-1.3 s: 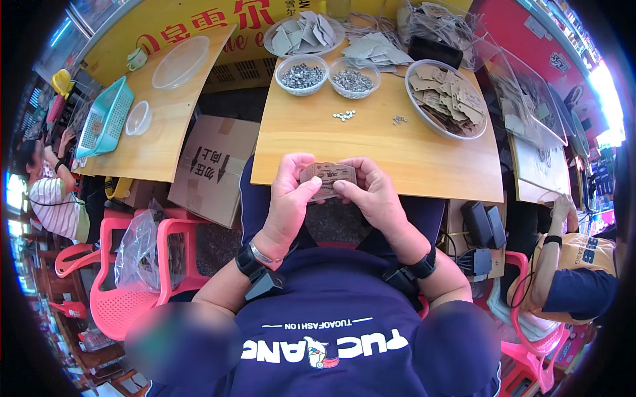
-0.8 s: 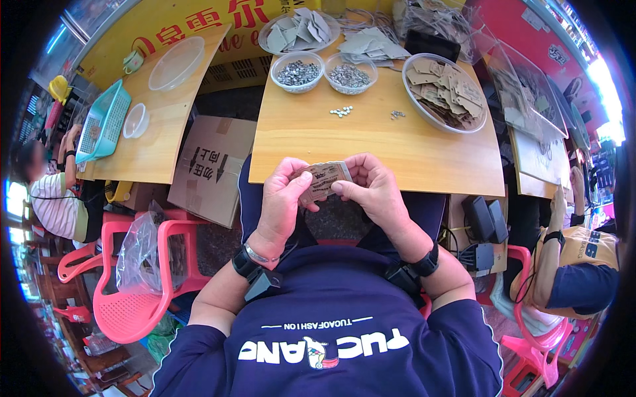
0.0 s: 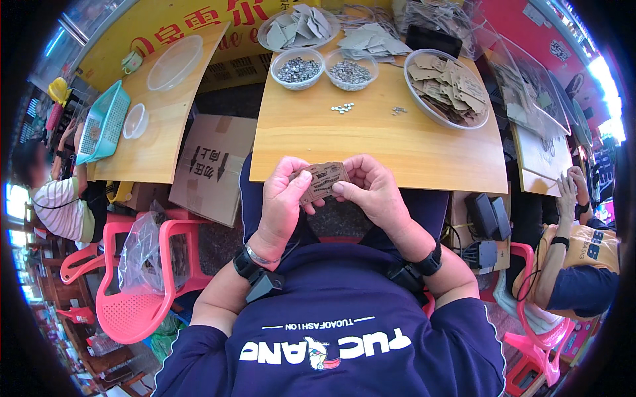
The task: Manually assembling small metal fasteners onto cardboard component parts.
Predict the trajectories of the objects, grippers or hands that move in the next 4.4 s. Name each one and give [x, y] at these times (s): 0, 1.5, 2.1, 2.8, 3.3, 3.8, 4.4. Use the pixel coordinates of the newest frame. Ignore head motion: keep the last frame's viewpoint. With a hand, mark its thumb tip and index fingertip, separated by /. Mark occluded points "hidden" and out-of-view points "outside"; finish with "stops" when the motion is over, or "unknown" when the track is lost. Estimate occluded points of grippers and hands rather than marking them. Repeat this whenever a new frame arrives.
grey and printed brown cardboard part: [322, 181] [312, 178] [320, 185] [312, 219] [315, 198] [318, 202] [299, 192]
left hand: [306, 172]/[312, 171] [295, 168]/[300, 168] [305, 174]/[310, 174] [298, 186]/[319, 178] [316, 196]/[326, 188] [318, 198]/[324, 194] [297, 184]/[306, 179]
right hand: [336, 185]/[338, 170] [337, 180]/[333, 178] [336, 183]/[336, 179] [342, 220]/[337, 215] [353, 186]/[347, 176] [330, 191]/[334, 189] [411, 123]/[409, 114]

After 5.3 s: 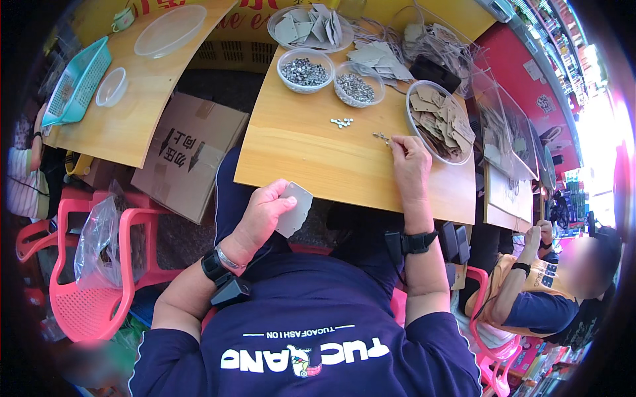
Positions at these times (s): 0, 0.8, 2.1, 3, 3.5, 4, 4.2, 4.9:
grey and printed brown cardboard part: [293, 208] [294, 208] [292, 209] [291, 210] [306, 202] [323, 213] stops
small metal rivet: hidden hidden hidden [380, 146] [363, 175] [337, 198] stops
left hand: [293, 200]/[304, 195] [293, 198]/[303, 194] [292, 200]/[303, 195] [292, 200]/[302, 195] [307, 193]/[315, 188] [323, 205]/[327, 199] [325, 206]/[323, 204] [320, 208]/[324, 206]
right hand: [394, 142]/[395, 139] [388, 142]/[391, 143] [391, 153]/[393, 152] [381, 149]/[383, 151] [361, 178]/[365, 175] [338, 203]/[343, 198] stops

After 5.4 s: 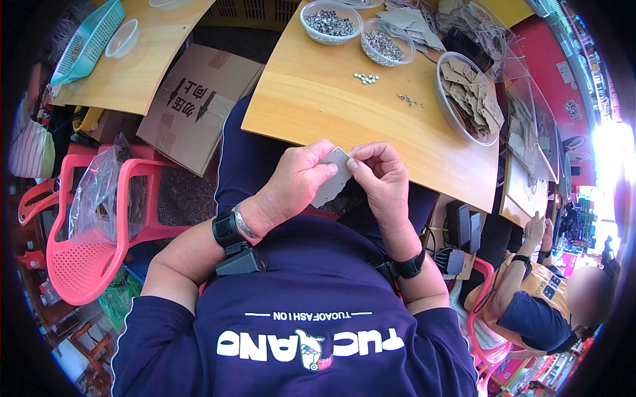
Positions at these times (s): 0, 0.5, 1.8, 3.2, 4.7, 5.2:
grey and printed brown cardboard part: [331, 177] [328, 177] [333, 178] [316, 156] [321, 147] [324, 149]
small metal rivet: [349, 157] [348, 156] [351, 158] [325, 133] [328, 123] [332, 127]
left hand: [334, 167]/[334, 167] [332, 165]/[337, 168] [335, 168]/[343, 166] [318, 155]/[330, 144] [322, 146]/[332, 133] [325, 150]/[335, 136]
right hand: [350, 162]/[357, 155] [349, 157]/[353, 153] [355, 162]/[356, 161] [425, 110]/[426, 113] [339, 150]/[345, 146] [342, 151]/[346, 149]

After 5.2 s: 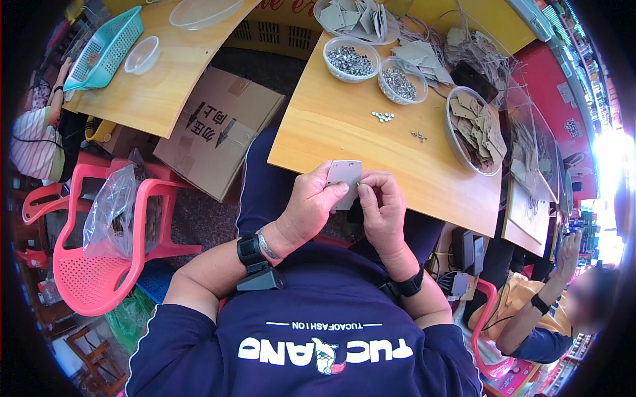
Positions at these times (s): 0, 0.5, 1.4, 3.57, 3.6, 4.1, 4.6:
grey and printed brown cardboard part: [344, 185] [341, 187] [339, 187] [325, 174] stops
small metal rivet: [352, 165] [349, 166] [347, 166] [327, 149] [328, 149] [320, 145] [326, 151]
small metal rivet: [359, 184] [355, 184] [353, 179] [340, 167] [342, 169] [337, 162] [340, 166]
left hand: [345, 186]/[354, 173] [343, 188]/[352, 173] [339, 187]/[350, 173] [326, 171]/[333, 156] [327, 172]/[335, 157] [324, 168]/[328, 153] [326, 172]/[331, 158]
right hand: [360, 186]/[364, 185] [356, 187]/[360, 185] [352, 181]/[358, 175] [371, 187]/[371, 185] [355, 197]/[356, 194] [344, 189]/[347, 187] [343, 189]/[347, 187]

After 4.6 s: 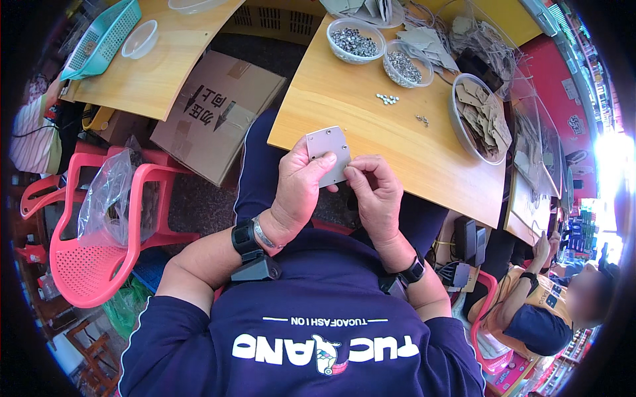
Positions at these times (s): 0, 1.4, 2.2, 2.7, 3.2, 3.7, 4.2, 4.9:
grey and printed brown cardboard part: [329, 156] [329, 157] [370, 153] [358, 159] [360, 159] [351, 143] stops
round silver rivet cap: hidden hidden hidden hidden hidden [393, 102] [389, 99] [377, 152]
left hand: [329, 153]/[334, 138] [330, 153]/[337, 140] [356, 150]/[363, 142] [345, 181]/[360, 154] [349, 177]/[364, 153] [349, 171]/[352, 136] [345, 171]/[355, 142] [348, 179]/[363, 159]
right hand: [346, 171]/[350, 169] [345, 173]/[345, 171] [401, 159]/[402, 152] [404, 159]/[404, 155] [409, 118]/[411, 117] [399, 109]/[400, 107] [391, 106]/[394, 103] [382, 156]/[383, 153]

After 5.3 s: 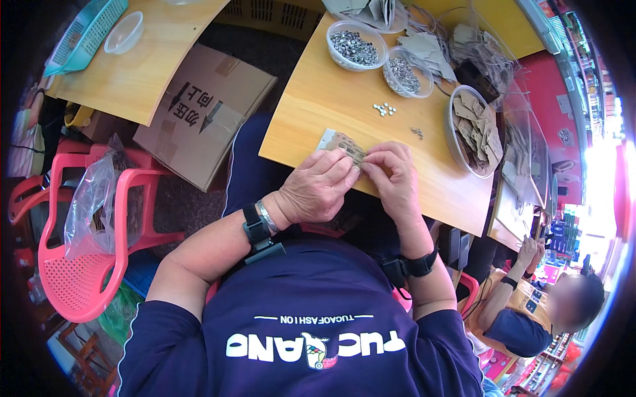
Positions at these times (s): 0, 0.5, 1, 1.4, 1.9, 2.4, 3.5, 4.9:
round silver rivet cap: hidden hidden hidden hidden hidden hidden [390, 108] [356, 155]
right hand: [365, 166]/[367, 164] [369, 164]/[372, 160] [368, 168]/[374, 163] [369, 165]/[380, 159] [372, 165]/[369, 161] [394, 129]/[395, 126] [394, 111]/[395, 112] [362, 157]/[364, 153]

